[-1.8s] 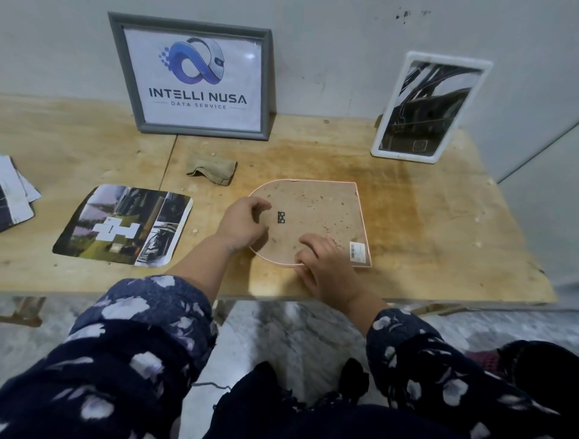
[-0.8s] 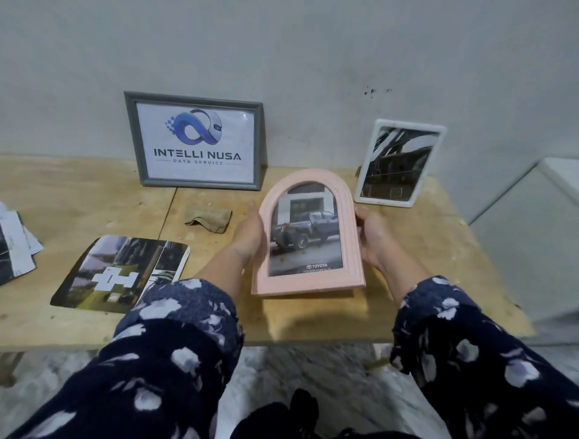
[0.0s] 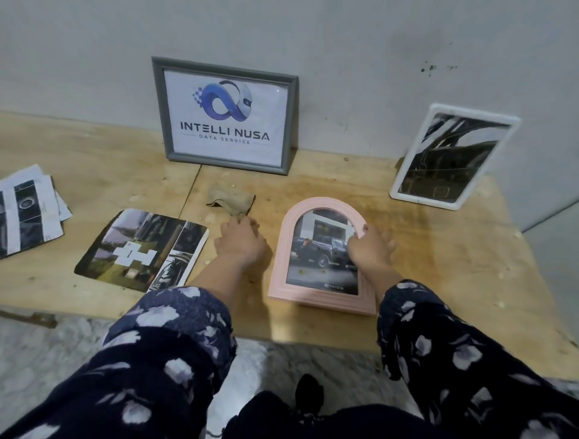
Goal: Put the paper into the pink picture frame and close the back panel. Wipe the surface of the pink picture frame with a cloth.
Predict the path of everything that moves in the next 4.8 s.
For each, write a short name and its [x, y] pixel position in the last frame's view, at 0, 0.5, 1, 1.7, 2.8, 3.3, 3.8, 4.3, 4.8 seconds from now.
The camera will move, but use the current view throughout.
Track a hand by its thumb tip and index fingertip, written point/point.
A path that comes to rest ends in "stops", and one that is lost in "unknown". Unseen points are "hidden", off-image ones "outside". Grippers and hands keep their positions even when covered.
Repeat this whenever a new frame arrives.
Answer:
brown folded cloth: [232, 201] [219, 194] [232, 192] [294, 213] [314, 210] [363, 250] [334, 296] [315, 222] [316, 242]
left hand: [260, 230]/[253, 220] [228, 253]/[207, 223] [225, 255]/[206, 225] [293, 300]/[270, 237] [303, 293]/[279, 247] [303, 295]/[279, 247] [305, 298]/[279, 247] [302, 299]/[274, 246] [301, 295]/[276, 246]
right hand: [356, 238]/[364, 226] [232, 206]/[220, 202] [232, 202]/[227, 196] [310, 215]/[292, 200] [328, 213]/[304, 196] [377, 267]/[362, 237] [340, 316]/[328, 299] [325, 233]/[308, 218] [319, 252]/[304, 237]

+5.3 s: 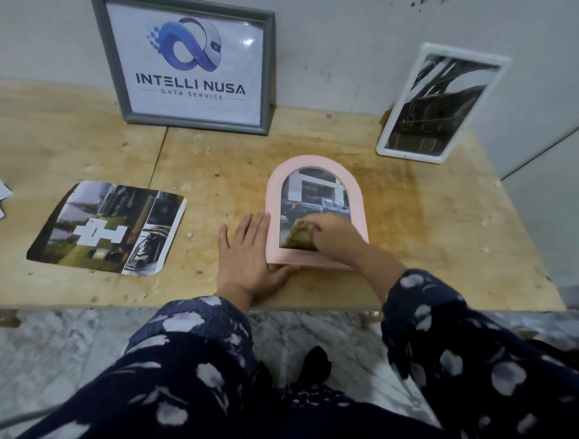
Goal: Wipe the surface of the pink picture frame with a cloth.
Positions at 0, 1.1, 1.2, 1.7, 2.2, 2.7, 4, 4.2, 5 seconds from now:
pink arched picture frame: [316, 211] [316, 211] [316, 211] [316, 211] [316, 211] [316, 211] [316, 213] [312, 214] [63, 202]
brown folded cloth: [301, 234] [334, 210] [336, 172] [331, 214] [319, 227] [317, 201] [370, 217] [355, 208] [187, 163]
left hand: [300, 258]/[266, 210] [300, 258]/[266, 210] [301, 259]/[266, 210] [299, 259]/[266, 212] [302, 259]/[266, 211] [302, 260]/[265, 210] [283, 211]/[267, 210] [268, 197]/[262, 220] outside
right hand: [312, 228]/[302, 228] [345, 199]/[326, 203] [349, 170]/[329, 162] [347, 223]/[332, 215] [330, 236]/[323, 228] [332, 194]/[316, 181] [391, 210]/[374, 207] [376, 198]/[360, 192] [201, 148]/[197, 141]

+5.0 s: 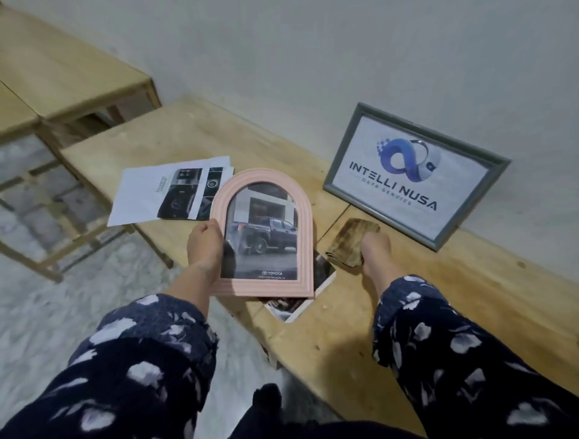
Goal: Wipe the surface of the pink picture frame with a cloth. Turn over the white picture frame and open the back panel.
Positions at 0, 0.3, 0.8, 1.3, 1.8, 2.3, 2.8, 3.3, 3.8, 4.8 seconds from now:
pink arched picture frame: [261, 233] [261, 211] [366, 209] [526, 239] [543, 235] [542, 231] [547, 234] stops
brown folded cloth: [351, 243] [340, 234] stops
white rectangular picture frame: outside outside outside outside outside outside outside outside outside [439, 364]
left hand: [211, 224]/[222, 234] [218, 201]/[223, 208] [325, 187]/[327, 193] [468, 207]/[473, 220] [493, 206]/[496, 199] [508, 226]/[494, 193] outside outside [556, 263]/[533, 244] [404, 325]/[394, 315]
right hand: [371, 238]/[369, 229] [348, 230]/[360, 219] [423, 223]/[421, 212] outside outside [571, 284]/outside outside outside outside outside/[475, 424]

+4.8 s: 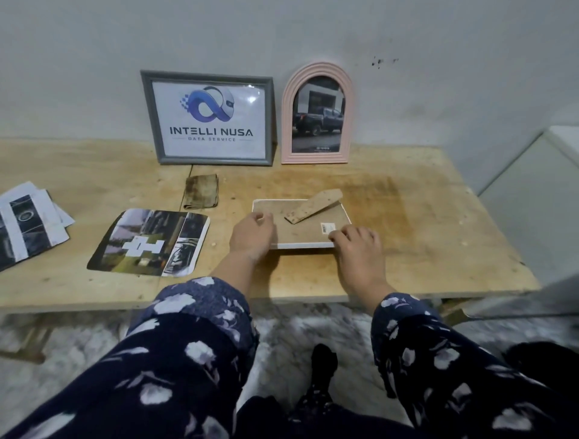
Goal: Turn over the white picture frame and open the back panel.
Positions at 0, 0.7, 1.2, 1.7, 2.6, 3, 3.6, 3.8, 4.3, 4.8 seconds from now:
brown back panel with stand: [303, 222] [301, 231] [301, 231] [302, 234] [301, 233] [302, 232] [303, 230] [302, 232] [302, 230] [302, 223]
left hand: [267, 211]/[263, 215] [282, 257]/[247, 224] stops
right hand: [347, 254]/[333, 240] [286, 216]/[280, 205] [262, 211]/[259, 207] [253, 207]/[257, 204] [254, 198]/[255, 199] [284, 207]/[280, 196] [292, 208]/[277, 194] [288, 207]/[295, 193] [309, 223]/[307, 192] [315, 217]/[311, 182]

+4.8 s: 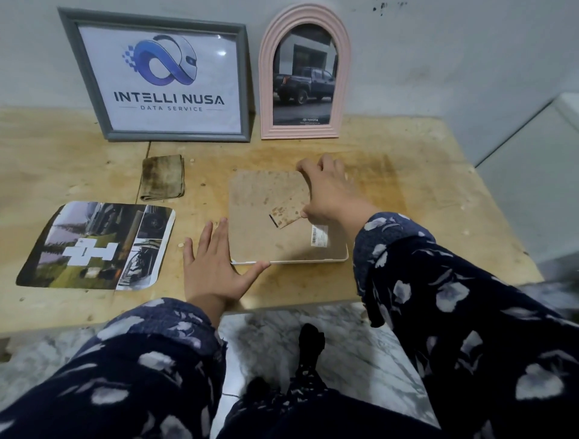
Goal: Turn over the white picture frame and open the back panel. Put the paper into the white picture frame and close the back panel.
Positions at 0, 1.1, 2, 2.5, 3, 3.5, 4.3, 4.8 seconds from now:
brown back panel with stand: [289, 216] [375, 209] [411, 229] [418, 225] stops
car print paper with white patched back: hidden [270, 215] [270, 215] [288, 220] [291, 211] [249, 186] outside outside
left hand: [267, 257]/[226, 217] [340, 209]/[324, 193] [387, 218]/[362, 204] [275, 216]/[241, 198] [271, 219]/[244, 200] [192, 191]/[176, 180] outside outside
right hand: [303, 210]/[298, 167] [394, 203]/[392, 156] [425, 224]/[413, 204] [339, 210]/[346, 213] [338, 198]/[335, 192] [295, 167]/[296, 160] outside outside

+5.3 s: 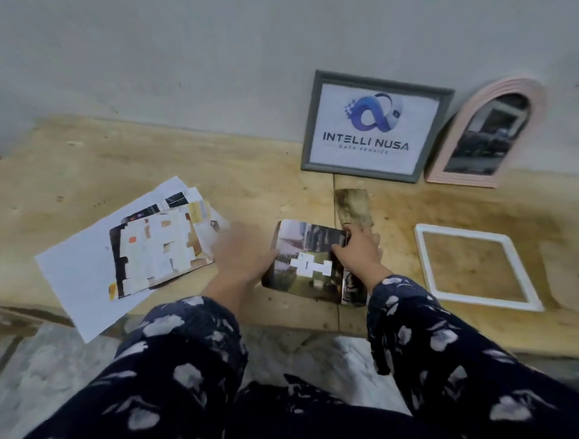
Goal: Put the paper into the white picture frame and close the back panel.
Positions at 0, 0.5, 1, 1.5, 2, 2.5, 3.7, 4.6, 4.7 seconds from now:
brown back panel with stand: [563, 270] [563, 270] [563, 270] [563, 270] [563, 270] [575, 288] [492, 246] [434, 256] [432, 257]
dark photo paper with white cross: [313, 262] [321, 262] [397, 245] [474, 267] [477, 267] [489, 270] [480, 268] hidden hidden
left hand: [276, 246]/[256, 227] [298, 255]/[283, 229] [357, 229]/[359, 207] [444, 262]/[426, 232] [455, 270]/[435, 243] [511, 273]/[502, 248] [521, 274]/[496, 242] [448, 285]/[426, 248] [446, 285]/[426, 252]
right hand: [333, 242]/[345, 226] [349, 256]/[361, 242] [442, 235]/[437, 219] [512, 265]/[503, 250] [517, 283]/[503, 274] [577, 296]/[574, 273] outside [529, 295]/[520, 262] [526, 294]/[516, 264]

